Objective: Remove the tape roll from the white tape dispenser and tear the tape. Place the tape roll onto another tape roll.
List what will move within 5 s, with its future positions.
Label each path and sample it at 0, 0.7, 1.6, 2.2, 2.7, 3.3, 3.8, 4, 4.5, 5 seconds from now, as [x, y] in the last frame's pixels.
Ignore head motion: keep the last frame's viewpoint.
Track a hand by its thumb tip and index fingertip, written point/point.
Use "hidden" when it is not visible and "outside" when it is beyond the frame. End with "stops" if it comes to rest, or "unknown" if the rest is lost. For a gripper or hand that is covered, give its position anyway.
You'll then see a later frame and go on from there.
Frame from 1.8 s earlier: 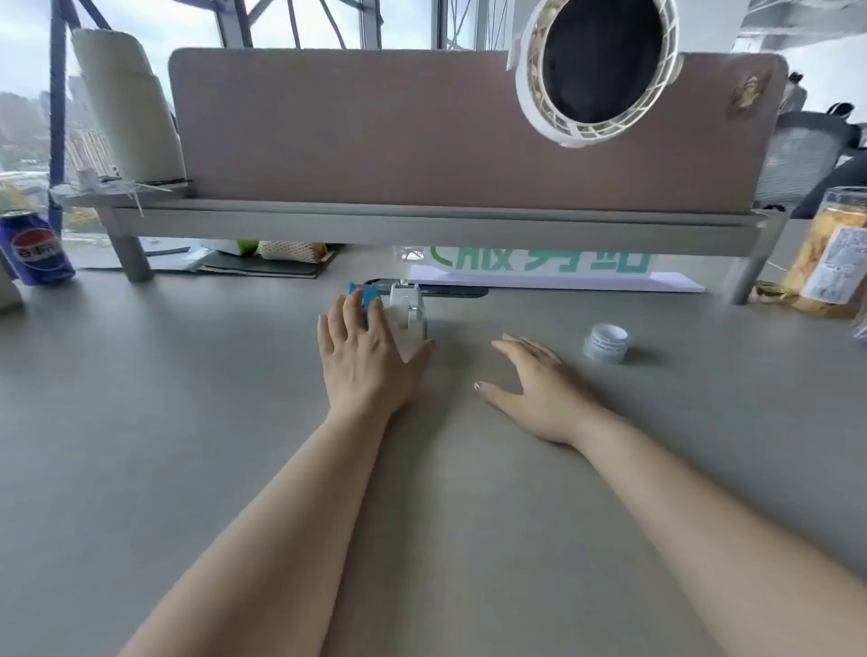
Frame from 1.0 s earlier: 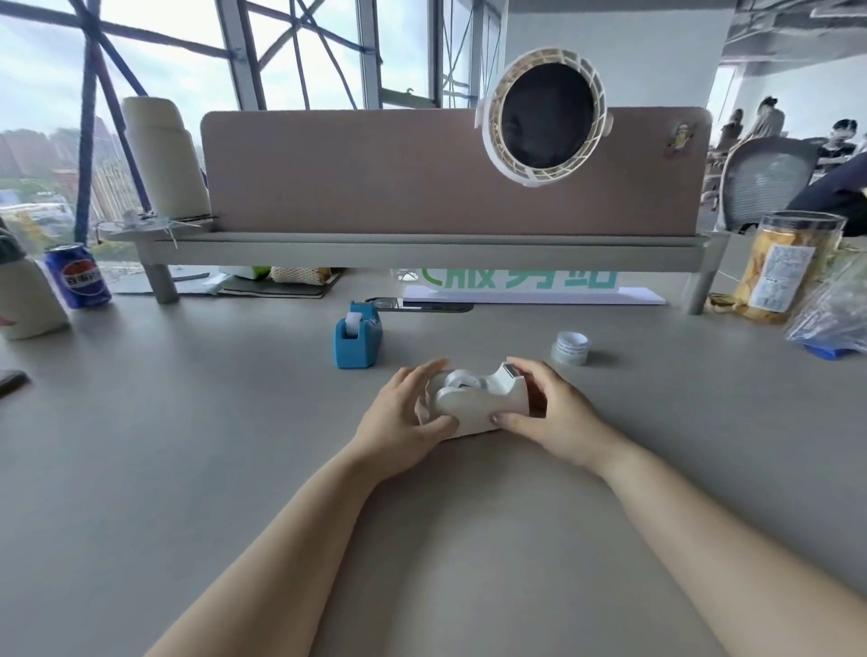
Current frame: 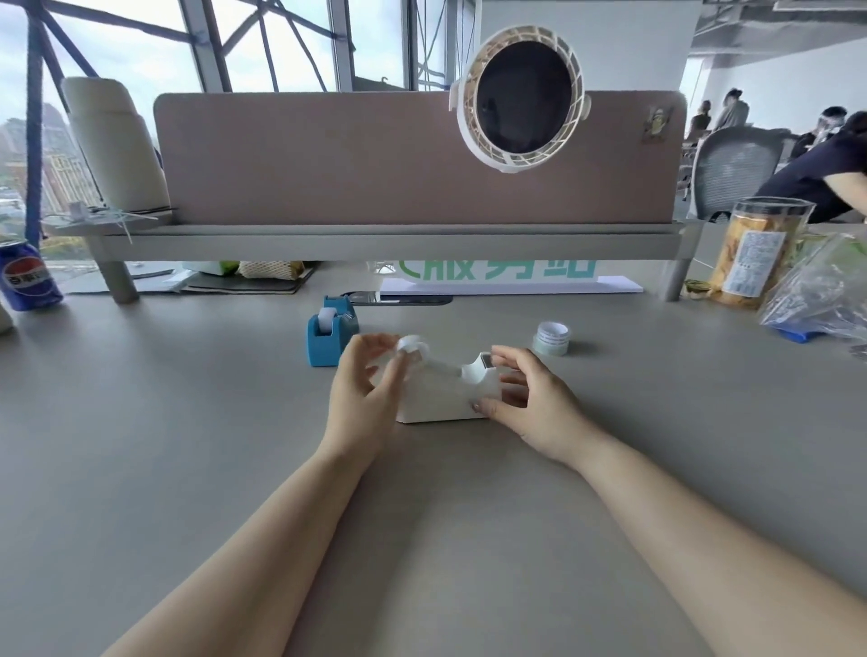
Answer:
thin used tape roll: [412, 350] [574, 394] [568, 390] [570, 392] [570, 419] stops
small white tape spindle: [412, 352] [581, 396] [583, 395] [595, 390] [570, 372] [570, 370] [563, 373] [564, 382] [572, 386] [581, 393]
clear greenish tape roll: [550, 347] [550, 347] [550, 347] [550, 347] [550, 347] [550, 347] [591, 352] [590, 376] [584, 380] [587, 389]
tape roll with printed core: [553, 333] [553, 333] [553, 333] [553, 333] [554, 333] [585, 339] [600, 343] stops
left hand: [407, 348]/[402, 346] [579, 392]/[560, 394] [572, 390]/[556, 391] [595, 407]/[588, 372] [571, 378]/[570, 369] [573, 374]/[569, 366] [561, 380]/[567, 369] [559, 391]/[556, 372] [573, 389]/[561, 383] [562, 388]/[554, 366]
right hand: [473, 401]/[488, 350] [597, 399]/[598, 394] [578, 402]/[578, 385] [600, 390]/[592, 376] [570, 337]/[563, 322] [575, 333]/[570, 320] [599, 365]/[596, 360] [604, 386]/[602, 381] [594, 384]/[594, 387] [585, 393]/[583, 386]

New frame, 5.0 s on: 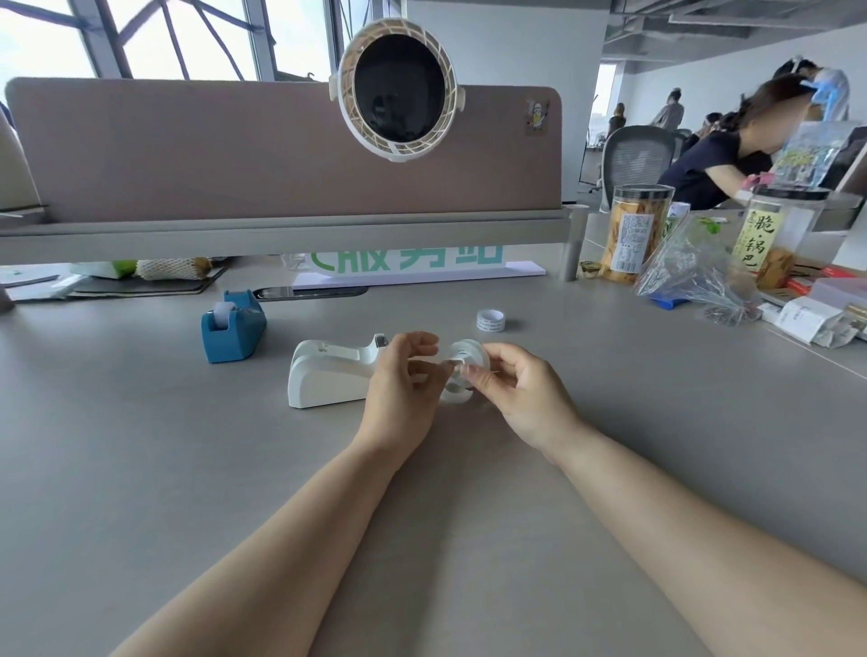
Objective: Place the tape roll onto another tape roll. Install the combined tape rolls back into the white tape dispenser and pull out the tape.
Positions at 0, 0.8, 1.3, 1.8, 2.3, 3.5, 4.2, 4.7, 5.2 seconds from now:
small white tape spindle: [461, 363] [463, 375] [464, 371] [444, 354] [452, 352] [369, 337] [328, 343] [322, 353] [331, 353]
clear greenish tape roll: [467, 359] [464, 371] [463, 367] [446, 354] [456, 351] [363, 334] [315, 340] [309, 349] [320, 345]
left hand: [446, 361]/[438, 340] [460, 377]/[458, 359] [458, 371]/[457, 355] [437, 355]/[455, 347] [442, 350]/[455, 348] [313, 379]/[276, 334] [311, 383]/[300, 350] [312, 384]/[299, 339] [311, 382]/[308, 343]
right hand: [460, 361]/[460, 355] [466, 380]/[465, 369] [467, 374]/[465, 361] [462, 384]/[463, 354] [471, 361]/[470, 354] [377, 335]/[380, 326] [335, 338]/[331, 327] [331, 342]/[327, 340] [343, 344]/[347, 321]

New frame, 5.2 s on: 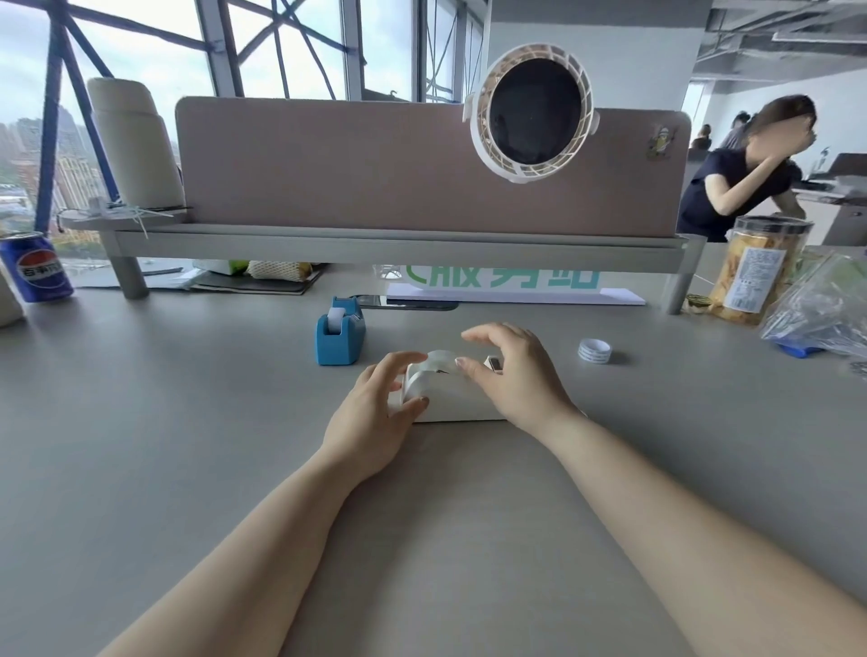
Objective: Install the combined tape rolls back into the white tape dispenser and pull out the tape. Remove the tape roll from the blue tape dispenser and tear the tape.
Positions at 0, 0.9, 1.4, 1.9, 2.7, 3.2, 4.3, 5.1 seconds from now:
clear greenish tape roll: [439, 362] [436, 362] [436, 362] [438, 362] [444, 363] [444, 363] [444, 366] [454, 384]
left hand: [426, 397]/[429, 359] [425, 398]/[423, 361] [425, 397]/[423, 362] [425, 398]/[423, 353] [423, 399]/[423, 354] [424, 401]/[422, 354] [427, 401]/[409, 362] [407, 397]/[414, 406]
right hand: [459, 362]/[463, 340] [448, 358]/[446, 355] [443, 339]/[449, 351] [460, 341]/[461, 354] [534, 357]/[539, 360] [525, 385]/[546, 381] [515, 341]/[476, 384] [433, 437]/[450, 387]

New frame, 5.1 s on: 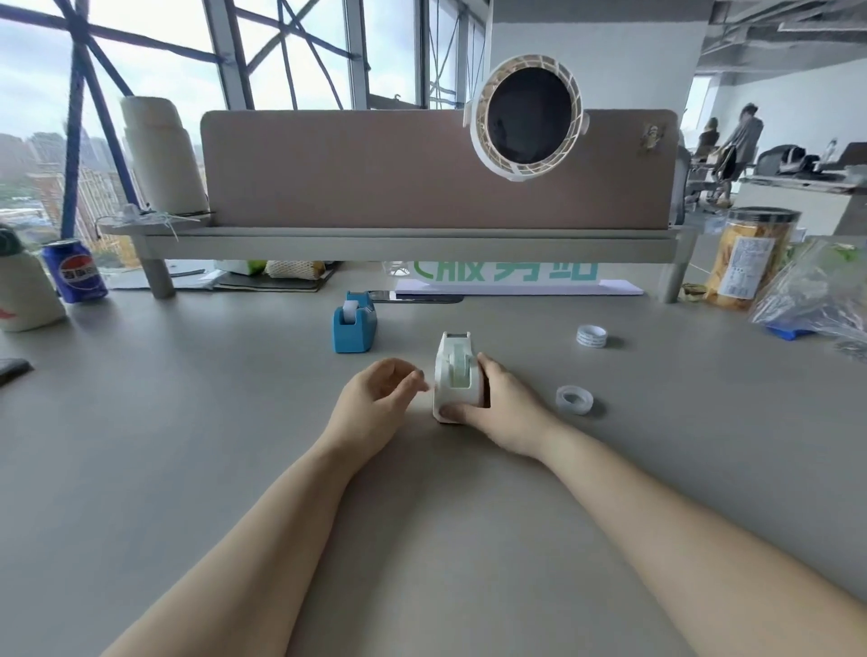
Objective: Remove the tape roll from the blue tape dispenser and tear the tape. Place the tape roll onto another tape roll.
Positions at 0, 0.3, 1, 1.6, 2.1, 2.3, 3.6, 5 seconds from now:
white tape dispenser: [458, 381] [427, 353] [402, 324] stops
blue tape dispenser: [355, 325] [355, 325] [355, 319] [402, 398] [463, 380] [464, 381] [457, 379] [457, 379]
clear greenish tape roll: [459, 363] [427, 337] [400, 310] stops
wide white used tape roll: [349, 310] [349, 310] [349, 311] [388, 383] [450, 356] [449, 356] [590, 384] [592, 397]
small translucent tape spindle: hidden hidden hidden [391, 389] [450, 362] [449, 360] [592, 386] [631, 385]
left hand: [417, 375]/[424, 383] [353, 345]/[331, 331] [368, 331]/[334, 311] [399, 432]/[381, 375] [435, 391]/[429, 341] [449, 360]/[441, 337] [605, 395]/[587, 389] [590, 405]/[599, 372]
right hand: [441, 410]/[456, 367] [410, 373]/[429, 335] [391, 343]/[414, 305] [447, 426]/[470, 360] [485, 396]/[498, 350] [484, 394]/[496, 349] [646, 387]/[643, 380] [640, 384]/[635, 377]

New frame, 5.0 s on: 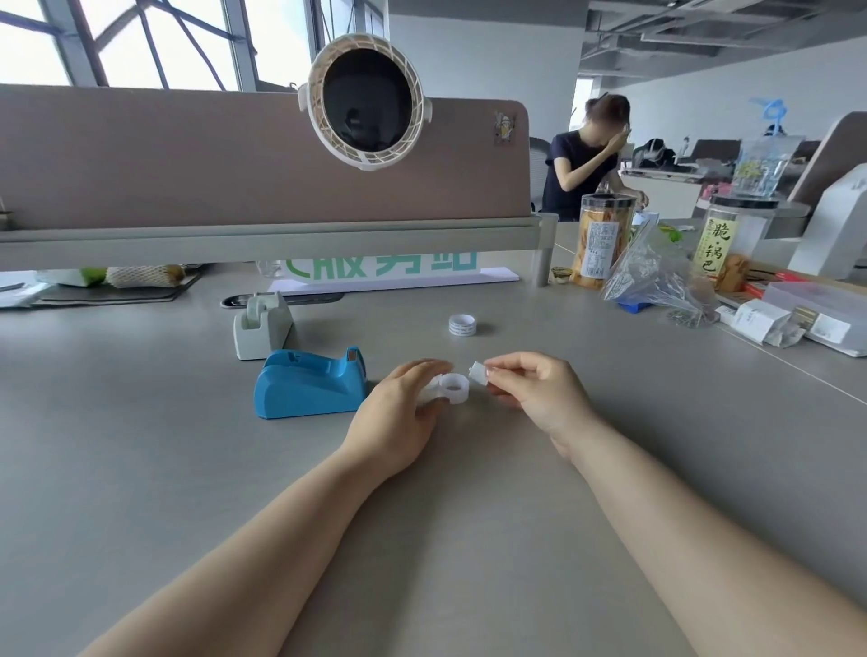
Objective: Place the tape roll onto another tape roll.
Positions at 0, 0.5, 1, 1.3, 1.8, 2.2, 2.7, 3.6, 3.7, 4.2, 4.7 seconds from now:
tape roll with printed core: [462, 325] [462, 325] [464, 329] [470, 346] [461, 367] [455, 369] [453, 375] [449, 377] stops
small translucent tape spindle: [478, 373] [435, 365] [432, 364] [428, 364] [443, 372] [448, 375] [453, 378] [449, 382] stops
left hand: [441, 397]/[451, 362] [433, 370]/[434, 356] [426, 368]/[427, 355] [427, 373]/[421, 360] [436, 386]/[431, 367] [444, 389]/[436, 373] [452, 391]/[443, 350] [451, 392]/[440, 375] [452, 390]/[439, 371] [440, 390]/[433, 361] [445, 388]/[438, 368]
right hand: [486, 370]/[482, 364] [483, 346]/[480, 345] [469, 332]/[469, 330] [476, 360]/[479, 358] [469, 373]/[471, 371] [466, 373]/[465, 362] [470, 370]/[464, 360] [463, 388]/[456, 361] stops

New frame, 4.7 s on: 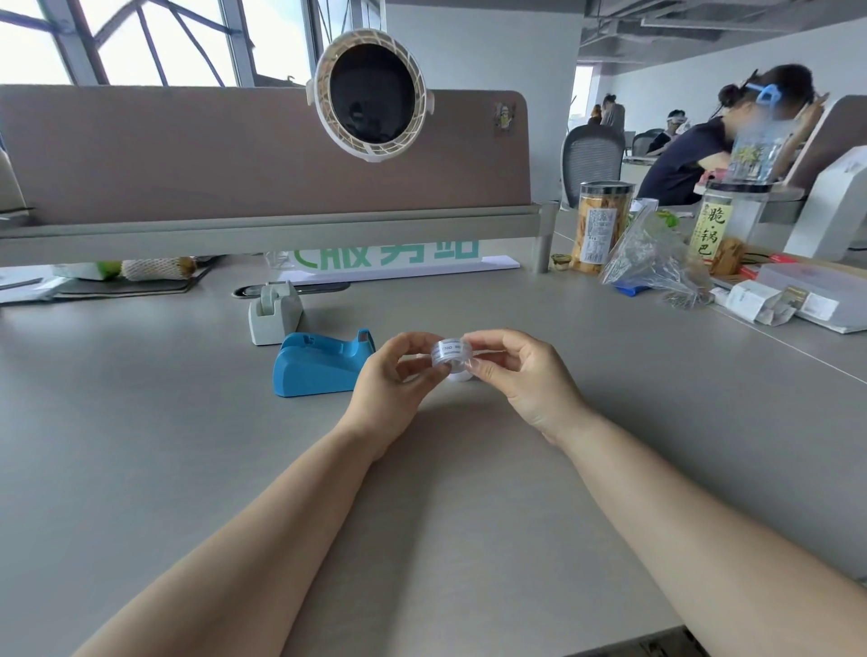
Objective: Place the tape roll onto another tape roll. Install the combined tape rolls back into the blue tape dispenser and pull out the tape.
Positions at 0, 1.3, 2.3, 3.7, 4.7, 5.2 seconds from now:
tape roll with printed core: [451, 354] [466, 364] [451, 357] [296, 339] stops
small translucent tape spindle: [451, 358] [467, 363] [451, 360] [297, 344] hidden hidden
left hand: [451, 364]/[445, 345] [451, 383]/[446, 337] [447, 371]/[436, 357] [297, 389]/[273, 343] [299, 382]/[295, 331] [297, 382]/[294, 335]
right hand: [466, 362]/[463, 340] [472, 357]/[476, 351] [476, 362]/[477, 338] [308, 339]/[302, 331] [326, 341]/[330, 322] [310, 339]/[310, 330]

